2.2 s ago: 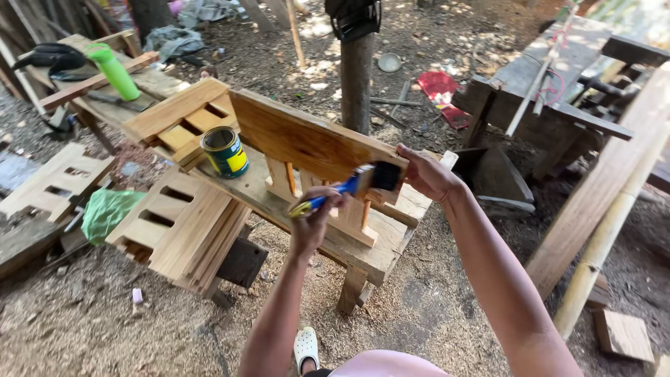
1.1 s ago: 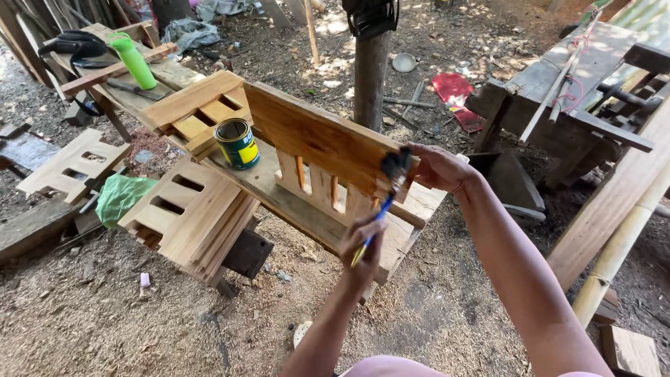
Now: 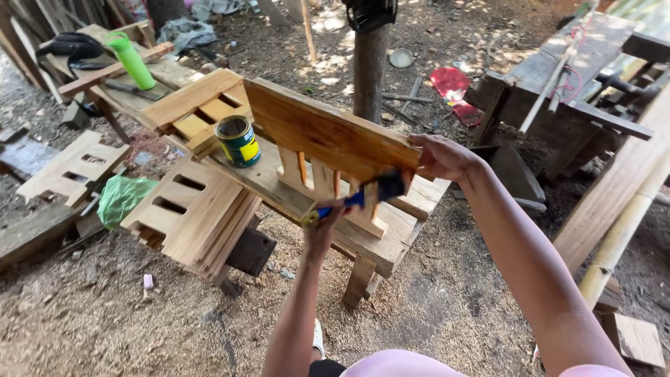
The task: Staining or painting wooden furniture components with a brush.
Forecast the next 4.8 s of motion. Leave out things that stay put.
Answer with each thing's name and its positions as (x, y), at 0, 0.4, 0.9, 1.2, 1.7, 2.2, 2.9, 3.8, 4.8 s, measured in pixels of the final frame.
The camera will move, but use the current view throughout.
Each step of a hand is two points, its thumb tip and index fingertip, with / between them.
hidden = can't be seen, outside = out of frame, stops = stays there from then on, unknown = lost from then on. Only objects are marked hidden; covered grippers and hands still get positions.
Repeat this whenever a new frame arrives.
blue-handled paintbrush: (358, 198) (353, 172) (321, 195) (395, 241) (365, 218) (332, 211) (404, 239) (314, 197) (371, 198)
left hand: (339, 205)/(341, 203) (341, 181)/(344, 177) (315, 211)/(314, 207) (396, 259)/(397, 256) (374, 235)/(378, 236) (327, 225)/(328, 221) (396, 252)/(398, 250) (319, 216)/(321, 215) (353, 208)/(356, 206)

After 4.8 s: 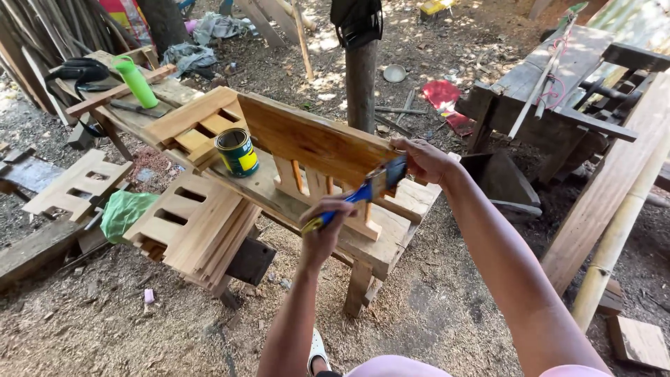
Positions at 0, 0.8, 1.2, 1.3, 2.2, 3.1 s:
blue-handled paintbrush: (359, 194) (354, 184) (324, 171) (306, 174) (345, 198) (306, 204)
left hand: (342, 203)/(345, 202) (335, 196)/(338, 196) (314, 183)/(317, 181) (299, 181)/(301, 181) (334, 213)/(338, 213) (309, 212)/(311, 210)

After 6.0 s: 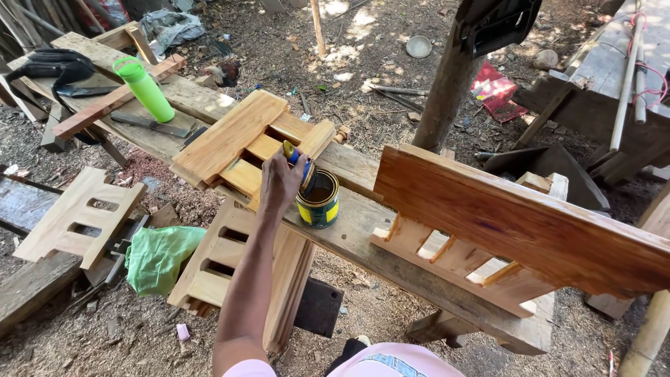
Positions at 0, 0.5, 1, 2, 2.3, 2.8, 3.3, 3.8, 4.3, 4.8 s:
blue-handled paintbrush: (300, 169) (286, 174) (266, 183) (366, 291) (412, 313) (598, 348) (519, 301) (562, 316) outside (582, 304)
slotted wooden panel with dark stain: hidden hidden (497, 225) (499, 223) (513, 230) (520, 237) (520, 234) (523, 234) (525, 239) (530, 243)
left hand: (305, 154)/(298, 155) (281, 165)/(280, 162) (249, 174)/(249, 174) (345, 304)/(350, 297) (392, 330)/(392, 323) (585, 362)/(581, 355) (527, 319)/(522, 312) (552, 335)/(550, 332) outside (588, 325)/(582, 319)

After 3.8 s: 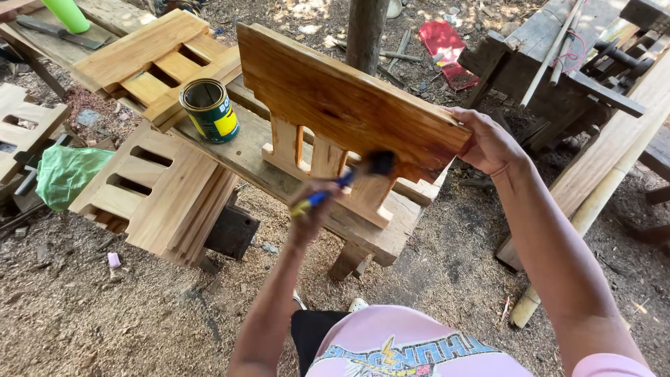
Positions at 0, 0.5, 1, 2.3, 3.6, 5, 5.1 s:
blue-handled paintbrush: (345, 180) (399, 234) (324, 145) (382, 195) (299, 187) (367, 220) (381, 231)
slotted wooden panel with dark stain: (341, 120) (342, 124) (344, 127) (341, 125) (354, 131) (344, 128) (346, 129)
left hand: (335, 195)/(335, 193) (395, 243)/(393, 240) (328, 163)/(326, 160) (376, 211)/(375, 212) (298, 194)/(296, 192) (359, 231)/(359, 230) (375, 243)/(375, 241)

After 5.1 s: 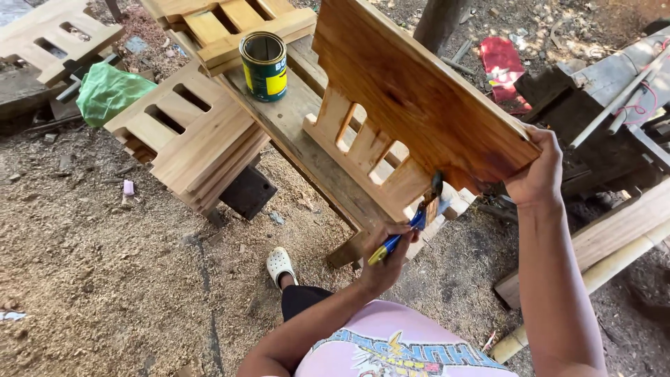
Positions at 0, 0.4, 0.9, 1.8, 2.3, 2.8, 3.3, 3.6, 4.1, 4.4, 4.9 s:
blue-handled paintbrush: (416, 222) (324, 172) (189, 14) (257, 27) outside outside outside (220, 48) (278, 140) (296, 121) (282, 148)
slotted wooden panel with dark stain: (405, 113) (406, 120) (396, 111) (404, 123) (416, 127) (413, 126) (406, 113) (404, 99) (409, 102) stops
left hand: (406, 232)/(406, 230) (316, 182)/(318, 178) (184, 3)/(184, 5) (262, 20)/(257, 26) outside outside outside (198, 42)/(202, 48) (258, 140)/(259, 142) (278, 125)/(280, 127) (275, 143)/(276, 145)
right hand: (536, 129)/(515, 121) (533, 128)/(510, 119) (519, 129)/(499, 120) (527, 133)/(516, 133) (539, 140)/(522, 136) (536, 138)/(522, 135) (526, 117)/(511, 118) (549, 101)/(509, 103) (562, 107)/(537, 108) (566, 117)/(555, 125) (565, 121)/(552, 131)

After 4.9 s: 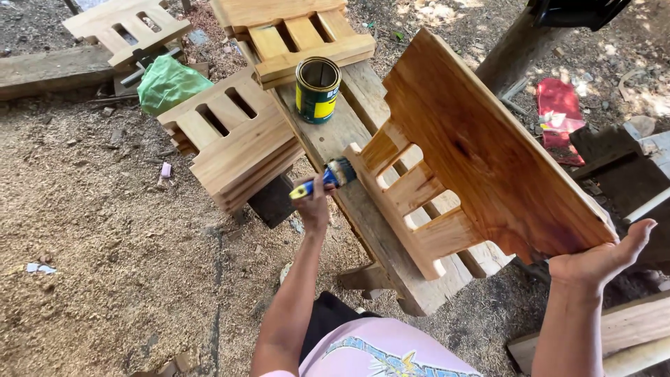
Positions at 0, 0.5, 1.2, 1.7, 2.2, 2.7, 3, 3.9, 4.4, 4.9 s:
blue-handled paintbrush: (326, 180) (349, 157) (355, 136) (368, 158) (343, 179) (342, 136) (323, 155) (347, 191) (344, 191) (327, 133)
slotted wooden panel with dark stain: (468, 159) (466, 164) (465, 164) (468, 161) (466, 165) (460, 159) (464, 162) (464, 164) (465, 165) (453, 156)
left hand: (320, 174)/(321, 176) (328, 155)/(330, 157) (336, 134)/(336, 137) (362, 153)/(365, 154) (336, 175)/(335, 176) (324, 136)/(325, 137) (320, 151)/(321, 153) (336, 194)/(336, 194) (340, 191)/(338, 191) (318, 139)/(322, 136)
right hand: (644, 227)/(622, 224) (641, 223)/(621, 219) (640, 225)/(623, 223) (647, 230)/(620, 220) (648, 233)/(619, 223) (650, 234)/(603, 216) (645, 233)/(605, 226) (651, 241)/(629, 227) (649, 236)/(610, 210) (626, 223)/(585, 195)

